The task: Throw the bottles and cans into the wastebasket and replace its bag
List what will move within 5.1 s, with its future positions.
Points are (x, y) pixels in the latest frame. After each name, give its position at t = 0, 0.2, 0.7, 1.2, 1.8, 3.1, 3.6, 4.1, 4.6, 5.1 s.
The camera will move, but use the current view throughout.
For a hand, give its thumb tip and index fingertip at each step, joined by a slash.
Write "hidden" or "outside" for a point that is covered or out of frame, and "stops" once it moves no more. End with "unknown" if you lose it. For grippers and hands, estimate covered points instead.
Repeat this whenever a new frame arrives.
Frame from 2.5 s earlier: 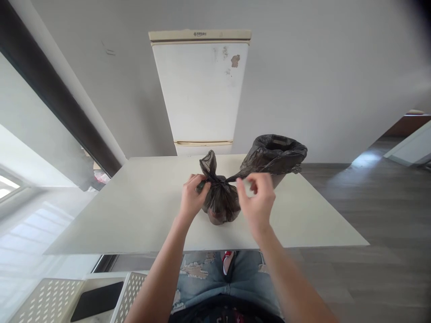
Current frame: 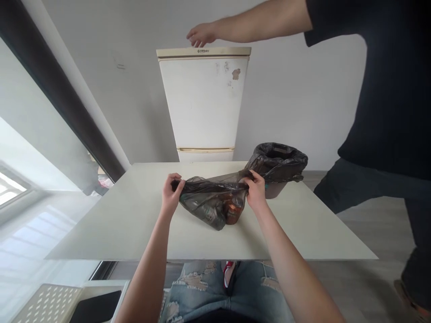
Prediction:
black plastic bag: (214, 199) (214, 203) (207, 212) (211, 212) (214, 208) (219, 217) (218, 215) (217, 213) (215, 221) (215, 221)
clear bottle with teal cap: hidden hidden hidden (200, 209) (200, 209) (195, 208) (169, 196) (144, 187) stops
clear bottle with teal cap: hidden hidden hidden hidden hidden hidden (198, 223) (198, 223) (202, 219) (218, 206)
left hand: (185, 181)/(182, 180) (191, 198)/(191, 195) (179, 216)/(180, 223) (181, 221)/(183, 211) (181, 211)/(186, 200) (184, 214)/(187, 206) (153, 189)/(152, 181) (144, 174)/(137, 169) (155, 192)/(137, 182) (154, 199)/(135, 192)
right hand: (243, 177)/(246, 177) (246, 172)/(248, 178) (243, 210)/(248, 216) (253, 218)/(256, 221) (207, 228)/(200, 223) (212, 231)/(198, 220) (210, 230)/(201, 213) (210, 230)/(200, 212) (210, 232)/(202, 210) (211, 213)/(216, 194)

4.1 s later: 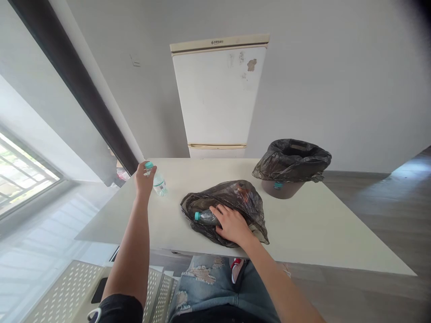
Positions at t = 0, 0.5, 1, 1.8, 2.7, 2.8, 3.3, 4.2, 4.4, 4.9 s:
black plastic bag: (228, 209) (225, 217) (225, 217) (225, 217) (237, 222) (237, 221) (248, 216) (247, 224) (250, 226) (251, 228)
clear bottle with teal cap: (208, 218) (211, 215) (228, 203) (151, 201) (144, 198) (144, 198) (151, 198) (144, 199) stops
orange soda can: hidden hidden hidden hidden (253, 202) (254, 202) hidden hidden hidden (277, 211)
left hand: (157, 168)/(151, 163) (167, 185)/(151, 175) (166, 192)/(149, 184) (164, 201)/(151, 198) (158, 205)/(142, 200) (158, 205)/(140, 200) (161, 205)/(139, 200) (159, 203)/(142, 202) (161, 204)/(139, 200) (156, 209)/(140, 204)
right hand: (219, 225)/(210, 208) (219, 228)/(211, 205) (222, 209)/(226, 190) (230, 224)/(225, 221) (256, 207)/(252, 198) (255, 204)/(254, 198) (255, 199)/(256, 193) (245, 198)/(244, 194) (251, 202)/(251, 195) (277, 215)/(274, 199)

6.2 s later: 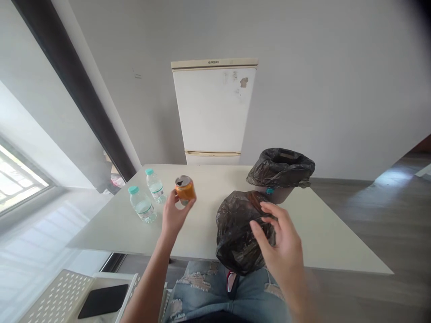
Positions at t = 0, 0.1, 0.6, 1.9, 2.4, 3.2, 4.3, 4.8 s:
black plastic bag: (242, 231) (242, 231) (246, 231) (247, 222) (235, 218) (236, 213) stops
orange soda can: hidden hidden hidden (249, 207) (263, 223) (211, 225) (173, 209) (174, 209)
left hand: (193, 201)/(183, 192) (187, 195)/(177, 190) (185, 197)/(176, 191) (221, 224)/(222, 204) (217, 216)/(218, 205) (211, 235)/(201, 216) (177, 216)/(163, 207) (208, 231)/(204, 219)
right hand: (255, 224)/(262, 207) (273, 220)/(275, 216) (269, 234)/(268, 237) (246, 201)/(246, 194) (269, 224)/(269, 216) (218, 249)/(226, 229) (267, 232)/(267, 231) (269, 221)/(270, 211)

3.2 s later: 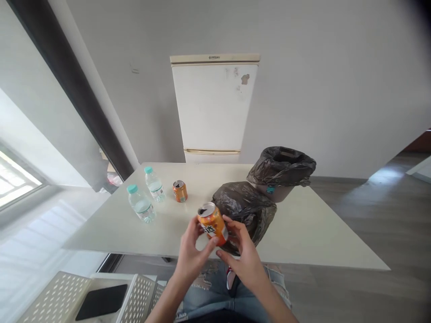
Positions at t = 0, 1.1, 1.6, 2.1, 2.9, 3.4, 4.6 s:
black plastic bag: (244, 211) (244, 211) (237, 214) (233, 215) (247, 235) (237, 233) (240, 225)
orange soda can: (213, 224) (173, 208) stops
left hand: (214, 235)/(203, 215) (178, 215)/(163, 206) (209, 231)/(205, 218) (189, 226)/(192, 225) (200, 232)/(201, 220) (190, 235)/(199, 224) (208, 220)/(210, 220)
right hand: (221, 249)/(228, 228) (269, 231)/(269, 230) (270, 220)/(271, 210) (268, 223)/(267, 223) (262, 200)/(260, 200) unknown

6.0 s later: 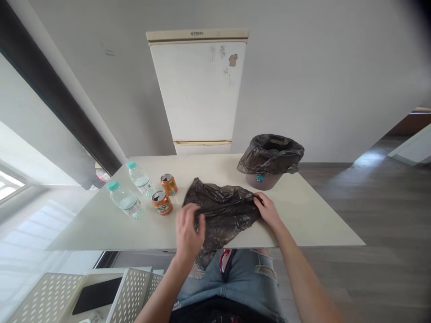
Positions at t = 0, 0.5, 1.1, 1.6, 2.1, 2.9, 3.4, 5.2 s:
black plastic bag: (218, 214) (225, 202) (225, 200) (226, 206) (230, 209) (223, 207) (219, 206) (240, 207)
left hand: (202, 217)/(201, 208) (211, 212)/(214, 203) (237, 210)/(236, 201) (226, 208)/(212, 192) (211, 223)/(214, 205) (274, 222)/(264, 194) (256, 215)/(249, 198) (204, 215)/(203, 209)
right hand: (254, 197)/(252, 197) (255, 197)/(256, 198) (262, 197)/(260, 198) (261, 195)/(260, 193) (268, 201)/(264, 195) (270, 200)/(266, 199) (262, 200)/(259, 202) (269, 192)/(267, 193)

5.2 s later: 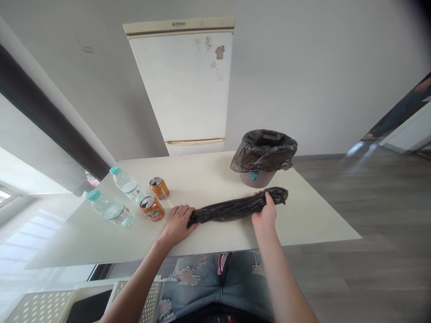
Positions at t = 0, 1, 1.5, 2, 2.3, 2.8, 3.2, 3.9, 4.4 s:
black plastic bag: (234, 208) (220, 216) (215, 220) (212, 219) (214, 222) (214, 231) (213, 228) (205, 228) (207, 222)
left hand: (196, 219)/(195, 213) (206, 222)/(211, 207) (207, 218)/(208, 218) (213, 225)/(216, 208) (212, 226)/(216, 209) (206, 255)/(212, 232) (198, 228)/(202, 229) (207, 230)/(210, 221) (190, 226)/(193, 218)
right hand: (263, 191)/(262, 191) (218, 222)/(211, 206) (220, 217)/(217, 200) (218, 219)/(213, 202) (214, 225)/(212, 207) (225, 253)/(217, 232) (228, 223)/(222, 223) (213, 228)/(207, 218) (223, 224)/(219, 217)

